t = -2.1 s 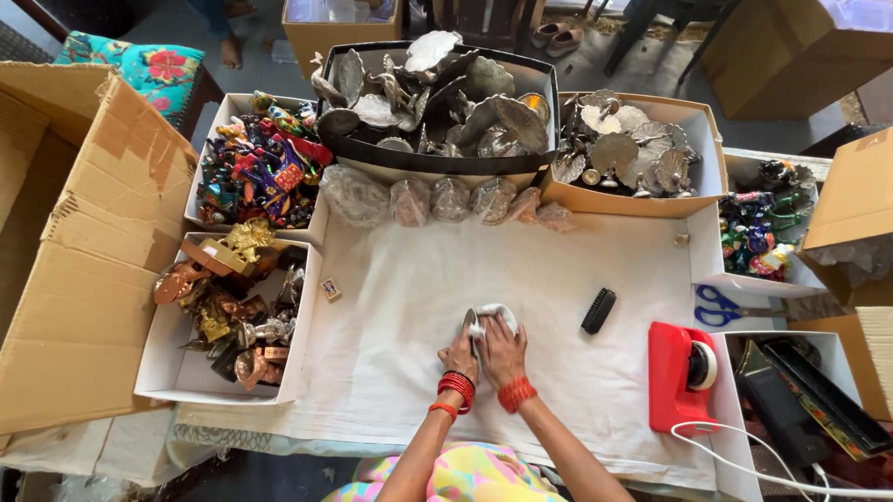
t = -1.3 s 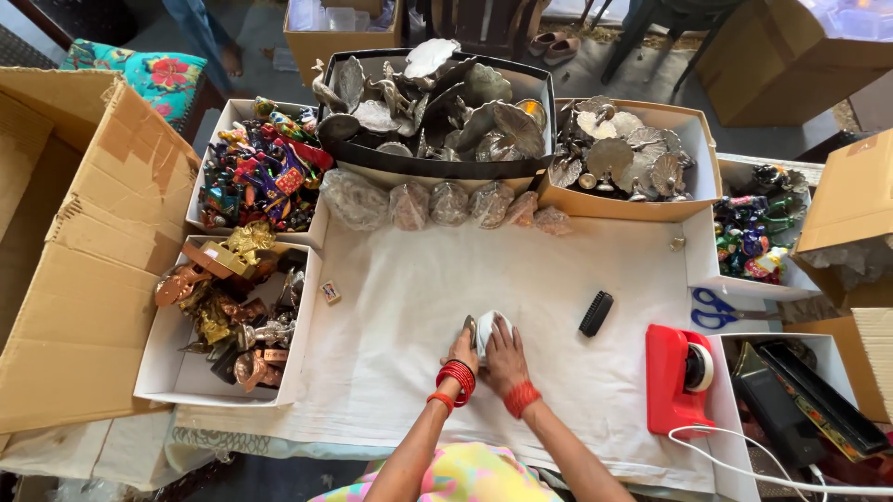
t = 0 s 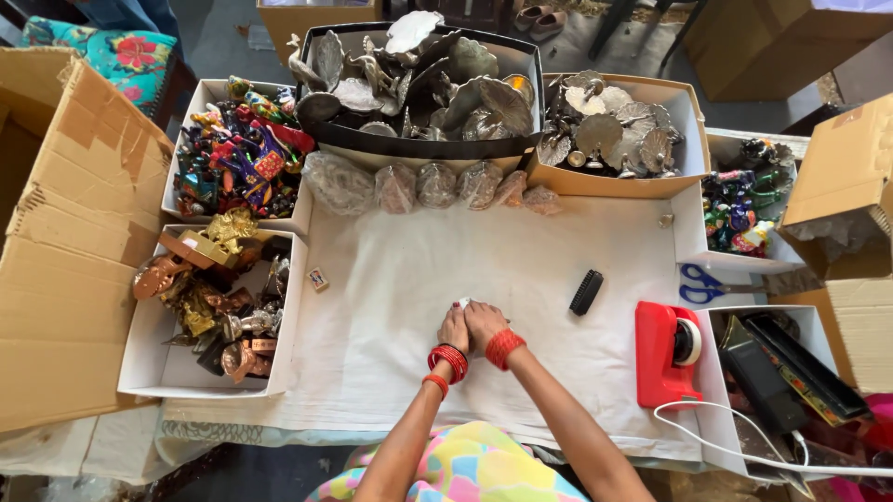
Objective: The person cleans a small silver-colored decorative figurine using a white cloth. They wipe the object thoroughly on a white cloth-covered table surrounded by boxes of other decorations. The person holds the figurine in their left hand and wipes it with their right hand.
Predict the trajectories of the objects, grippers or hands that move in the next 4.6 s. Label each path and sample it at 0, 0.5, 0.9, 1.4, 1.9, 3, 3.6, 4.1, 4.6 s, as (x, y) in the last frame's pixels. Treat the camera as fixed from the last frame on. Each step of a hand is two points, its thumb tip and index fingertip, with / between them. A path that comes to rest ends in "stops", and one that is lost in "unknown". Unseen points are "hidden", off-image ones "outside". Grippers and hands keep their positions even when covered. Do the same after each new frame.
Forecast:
white wiping cloth: (466, 304) (485, 323) (472, 293) (483, 304) (482, 303) (488, 310) (486, 308) (490, 328) (487, 312)
right hand: (469, 327)/(466, 307) (480, 356)/(469, 332) (466, 317)/(461, 294) (477, 340)/(472, 319) (478, 337)/(471, 313) (484, 351)/(475, 324) (481, 333)/(473, 315) (508, 371)/(487, 352) (482, 346)/(475, 319)

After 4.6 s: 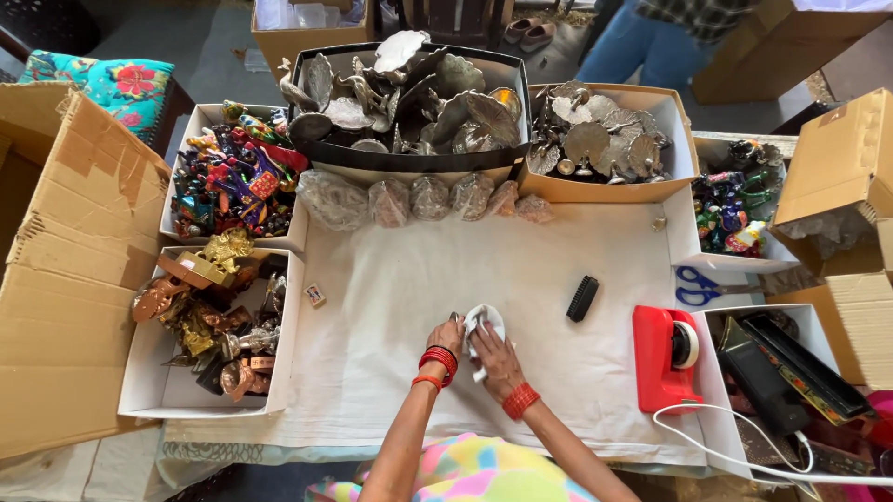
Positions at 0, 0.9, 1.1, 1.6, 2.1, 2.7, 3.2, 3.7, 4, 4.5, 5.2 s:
small silver figurine: (462, 329) (465, 331) (470, 338) (477, 345) (463, 345) (478, 345) (474, 344) (478, 349) (477, 345) (476, 345) (467, 330)
white wiping cloth: (483, 325) (486, 322) (481, 314) (508, 393) (474, 326) (511, 391) (507, 342) (458, 388) (473, 367) (572, 380) (612, 354)
left hand: (461, 316)/(458, 326) (460, 319)/(457, 335) (458, 322)/(455, 332) (457, 323)/(455, 338) (457, 335)/(455, 341) (459, 323)/(455, 339) (459, 324)/(455, 334) (456, 337)/(457, 326) (455, 318)/(453, 337) (454, 318)/(452, 337) (448, 322)/(460, 340)
right hand: (479, 359)/(471, 332) (481, 355)/(466, 319) (483, 314)/(475, 302) (517, 409)/(507, 391) (473, 350)/(465, 325) (529, 407)/(510, 391) (499, 369)/(492, 341) (460, 421)/(444, 406) (480, 391)/(465, 379) (579, 396)/(576, 364) (606, 367)/(639, 345)

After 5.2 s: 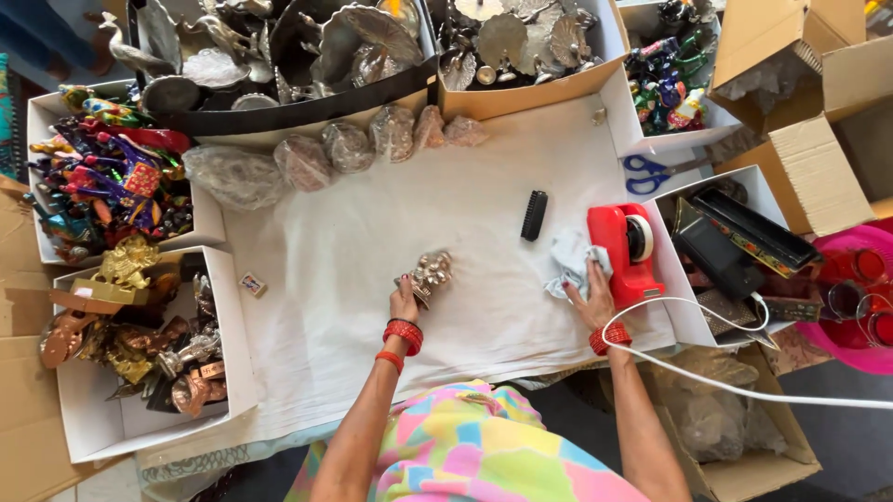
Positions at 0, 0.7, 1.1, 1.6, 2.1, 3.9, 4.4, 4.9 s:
clear plastic bag: (712, 416) (712, 416) (712, 416) (712, 416) hidden hidden hidden (759, 413)
left hand: (404, 274)/(422, 287) (425, 317)/(434, 319) (425, 317)/(433, 320) (412, 307)/(434, 306) (324, 270)/(342, 222) (446, 275)/(424, 254) stops
right hand: (567, 281)/(596, 252) (572, 353)/(575, 350) (580, 322)/(593, 309) (442, 325)/(429, 321) (343, 348)/(316, 304) (739, 377)/(732, 381) unknown

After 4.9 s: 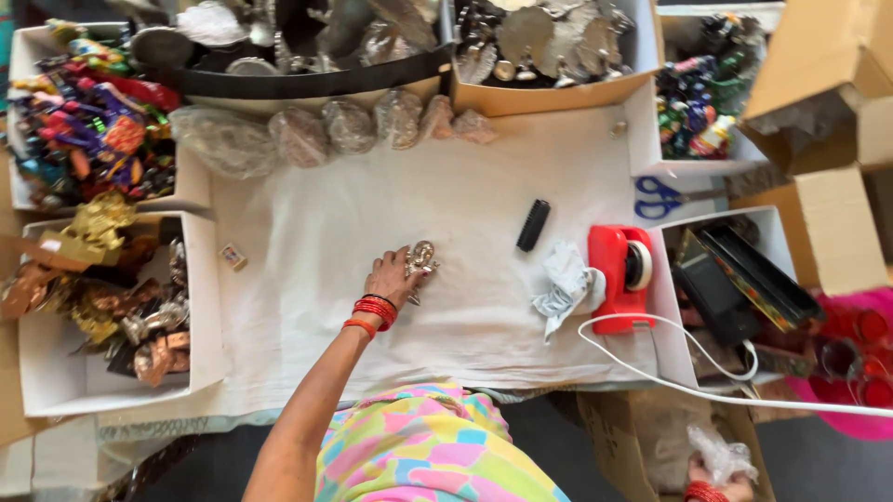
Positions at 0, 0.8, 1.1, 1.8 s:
clear plastic bag: (721, 455) (672, 443) (667, 441) (654, 437)
right hand: (753, 494)/(739, 477) (664, 423)/(661, 419) (662, 378)/(655, 373) (722, 391)/(715, 383)

